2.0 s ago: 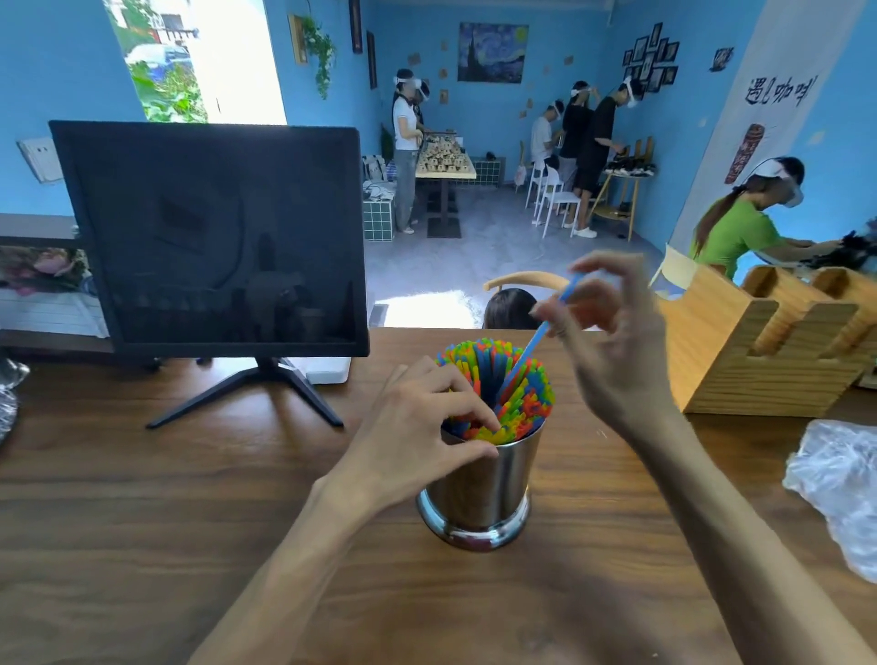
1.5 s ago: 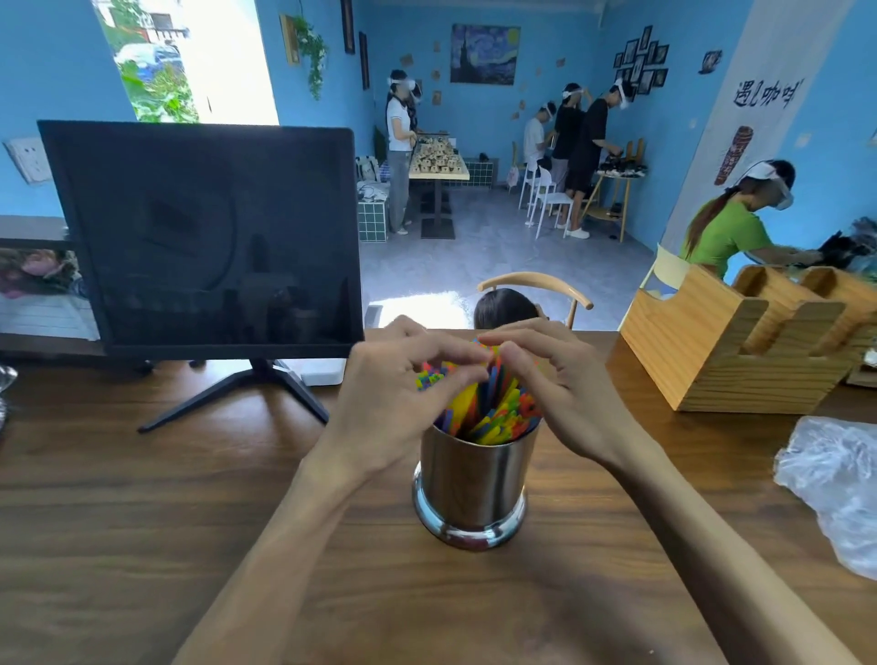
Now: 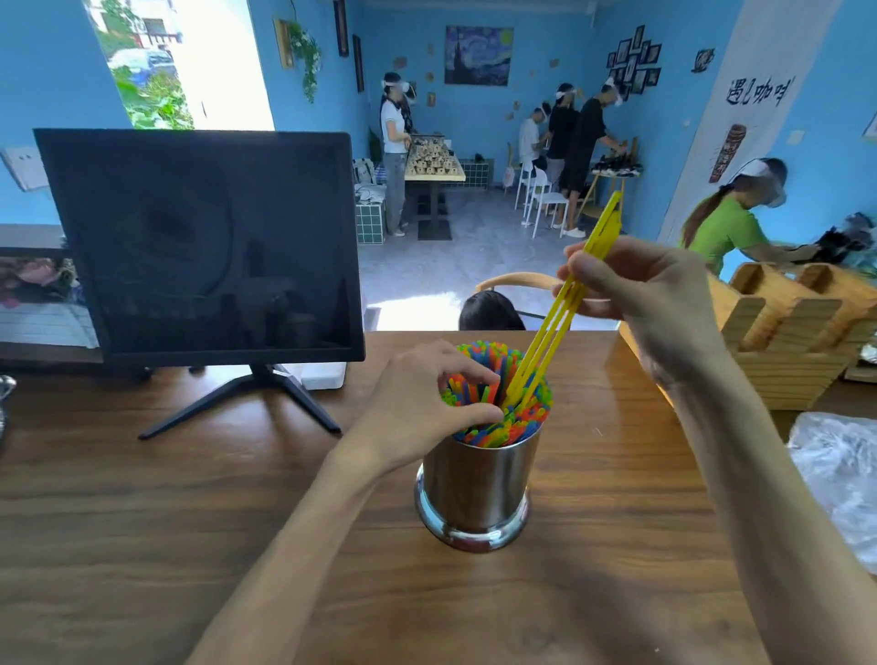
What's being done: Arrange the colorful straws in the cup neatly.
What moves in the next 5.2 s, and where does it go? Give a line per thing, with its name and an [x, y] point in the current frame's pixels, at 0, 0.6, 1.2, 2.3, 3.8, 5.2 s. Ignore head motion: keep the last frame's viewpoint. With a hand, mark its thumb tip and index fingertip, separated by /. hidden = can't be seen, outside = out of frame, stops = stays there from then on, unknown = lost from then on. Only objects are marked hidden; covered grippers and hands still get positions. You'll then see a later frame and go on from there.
bunch of yellow straws: [563, 304] [518, 362] hidden hidden hidden hidden
red and green straws: hidden hidden [478, 338] [505, 361] hidden hidden
left hand: [502, 413]/[495, 377] [509, 388]/[507, 353] [467, 288]/[463, 262] [452, 312]/[461, 316] [481, 287]/[471, 280] [456, 322]/[465, 317]
right hand: [580, 257]/[571, 251] [500, 366]/[509, 311] [513, 344]/[499, 307] [493, 356]/[492, 304] [531, 258]/[507, 273] [475, 344]/[470, 320]

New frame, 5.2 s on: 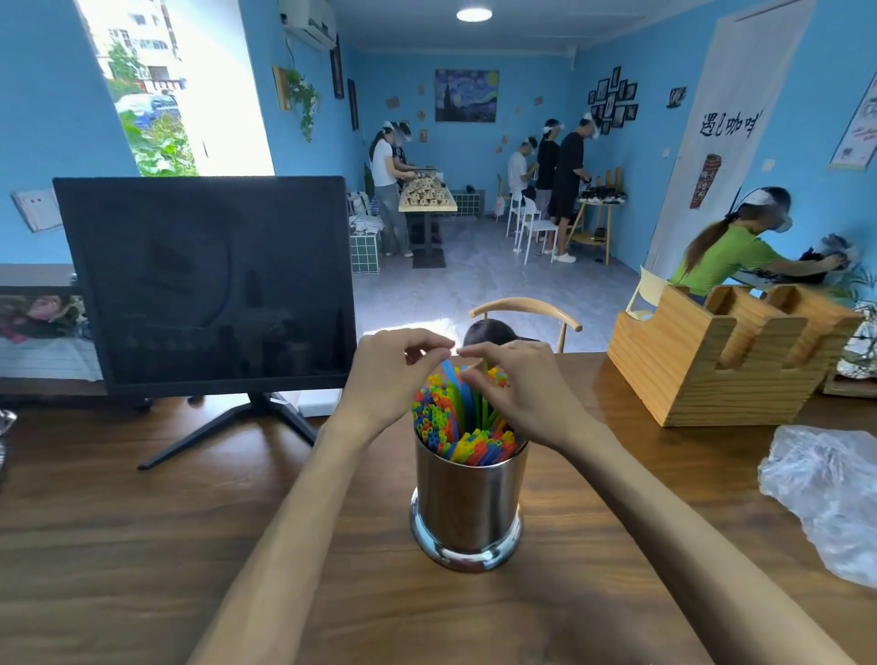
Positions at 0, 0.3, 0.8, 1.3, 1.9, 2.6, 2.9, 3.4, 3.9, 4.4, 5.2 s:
pair of blue straws: [455, 384] [433, 342] [510, 307] [516, 341] hidden hidden hidden hidden hidden hidden hidden
pair of yellow straws: hidden hidden hidden hidden [442, 381] [500, 306] [517, 335] hidden hidden hidden hidden
left hand: [444, 347]/[453, 342] [393, 281]/[397, 268] [424, 317]/[426, 301] [438, 364]/[437, 377] [429, 334]/[431, 340] [412, 290]/[419, 290] [430, 348]/[434, 346] [441, 371]/[446, 362] [437, 370]/[445, 368] [444, 457]/[460, 424] [465, 423]/[462, 400]
right hand: [463, 368]/[458, 345] [466, 376]/[472, 369] [529, 289]/[507, 295] [493, 357]/[518, 282] [475, 356]/[476, 366] [520, 293]/[505, 302] [500, 327]/[505, 308] [468, 369]/[478, 397] [468, 400]/[459, 397] [482, 388]/[471, 385] [483, 388]/[471, 387]

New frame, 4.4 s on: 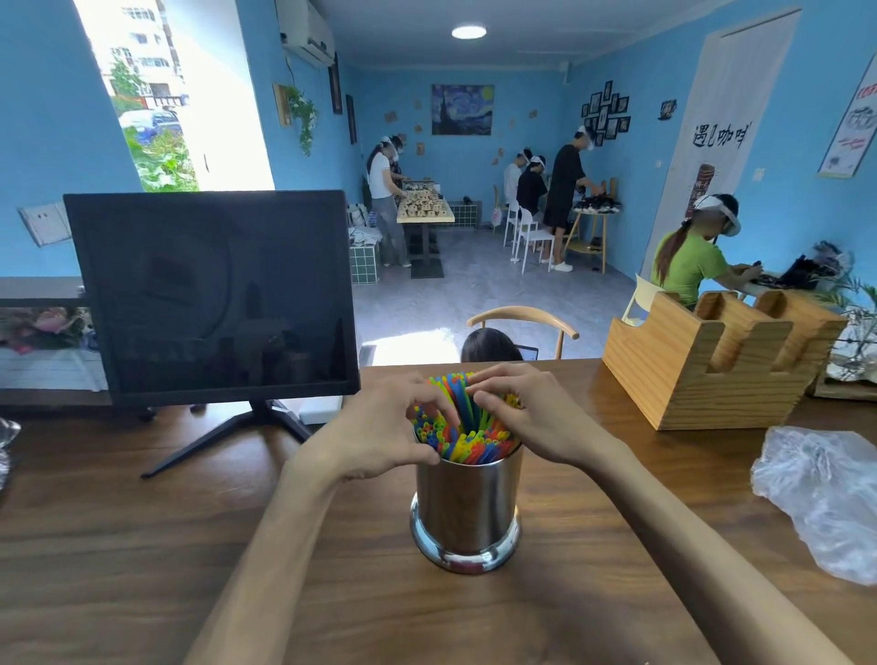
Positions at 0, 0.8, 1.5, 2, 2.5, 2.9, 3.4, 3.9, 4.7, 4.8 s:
bunch of blue and yellow straws: hidden hidden [470, 327] [526, 322] [503, 333] hidden hidden hidden hidden hidden
left hand: [442, 459]/[457, 427] [462, 425]/[459, 403] [451, 280]/[452, 260] [455, 392]/[447, 377] [448, 397]/[452, 391] [431, 437]/[435, 420] [440, 448]/[442, 429] [456, 401]/[462, 391] [436, 361]/[429, 352] [448, 381]/[440, 368]
right hand: [478, 392]/[468, 389] [479, 391]/[468, 391] [482, 363]/[469, 357] [547, 301]/[541, 300] [497, 308]/[520, 236] [459, 393]/[456, 382] [473, 376]/[482, 405] [471, 382]/[456, 381] [553, 303]/[551, 301] [552, 293]/[547, 290]

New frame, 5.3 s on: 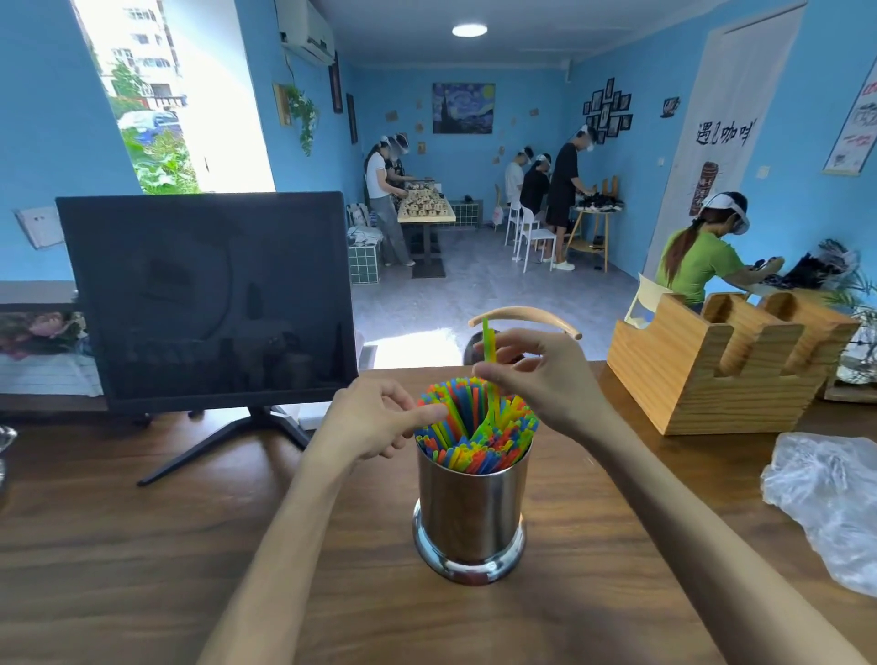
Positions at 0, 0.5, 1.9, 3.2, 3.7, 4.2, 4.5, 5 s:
pair of green straws: [489, 370] [476, 391] hidden hidden hidden hidden hidden hidden
bunch of green, yellow and blue straws: hidden hidden [457, 383] [428, 302] [515, 304] [478, 378] hidden hidden
left hand: [447, 404]/[414, 415] [427, 414]/[429, 406] [464, 361]/[459, 346] [361, 275]/[354, 265] [456, 347]/[447, 345] [426, 360]/[433, 357] [435, 361]/[438, 354] [454, 369]/[461, 388]
right hand: [476, 367]/[477, 351] [463, 405]/[469, 389] [439, 386]/[449, 387] [504, 322]/[485, 324] [542, 246]/[519, 278] [450, 383]/[460, 387] [455, 387]/[443, 385] [502, 322]/[471, 328]

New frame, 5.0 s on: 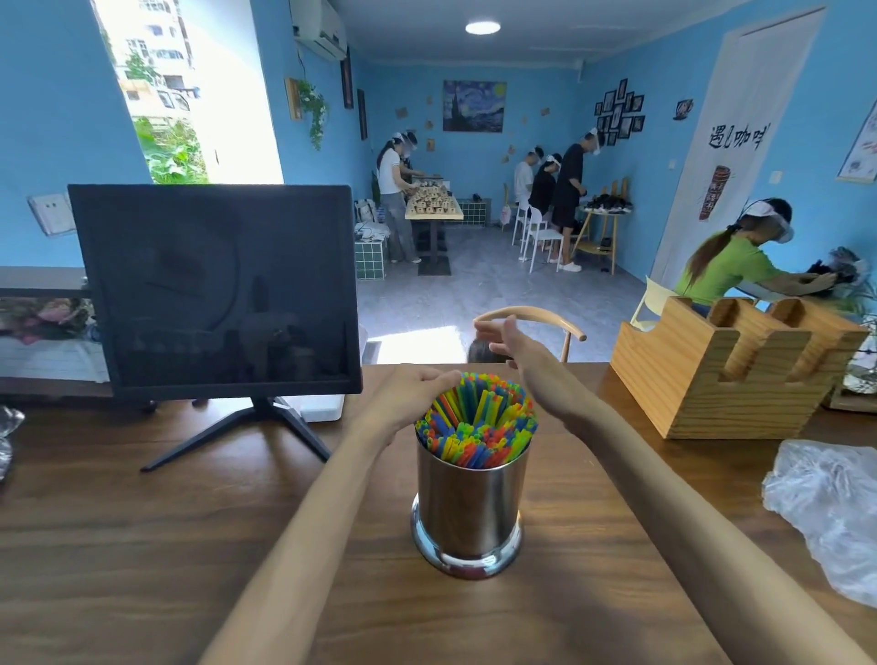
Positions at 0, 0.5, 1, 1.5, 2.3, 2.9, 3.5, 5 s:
bunch of red, green and blue straws: hidden hidden hidden [486, 350] [504, 318] [466, 321] [444, 313] [466, 332]
left hand: [456, 366]/[462, 385] [458, 370]/[456, 386] [457, 377]/[462, 364] [487, 371]/[494, 372] [446, 317]/[466, 328] [459, 301]/[469, 293] [459, 273]/[495, 279] [465, 288]/[462, 280]
right hand: [506, 320]/[474, 325] [468, 379]/[460, 376] [464, 363]/[473, 363] [476, 294]/[474, 283] [582, 270]/[581, 268] [549, 314]/[550, 312] [448, 372]/[448, 362] [455, 365]/[452, 360]

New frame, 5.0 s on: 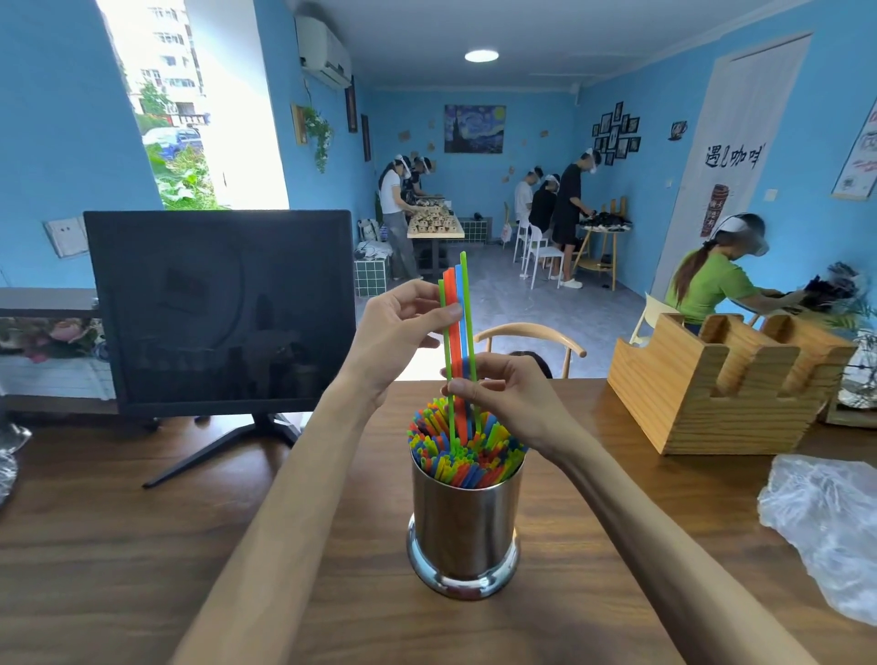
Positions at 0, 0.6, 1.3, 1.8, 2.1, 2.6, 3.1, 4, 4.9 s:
bunch of red, green and blue straws: [458, 350] [460, 346] [468, 344] [490, 343] [490, 336] [502, 330] [461, 338] [473, 325] [463, 381]
left hand: [456, 307]/[454, 300] [457, 289]/[454, 279] [458, 290]/[454, 277] [377, 227]/[362, 219] [471, 378]/[478, 371] [457, 391]/[479, 399] [485, 297]/[485, 293] [479, 324]/[492, 307] [483, 325]/[496, 295]
right hand: [448, 381]/[445, 376] [454, 381]/[446, 371] [467, 370]/[460, 376] [481, 364]/[467, 375] [477, 341]/[466, 343] [494, 326]/[471, 324] [455, 349]/[443, 367] [500, 297]/[462, 316] [440, 387]/[436, 379]

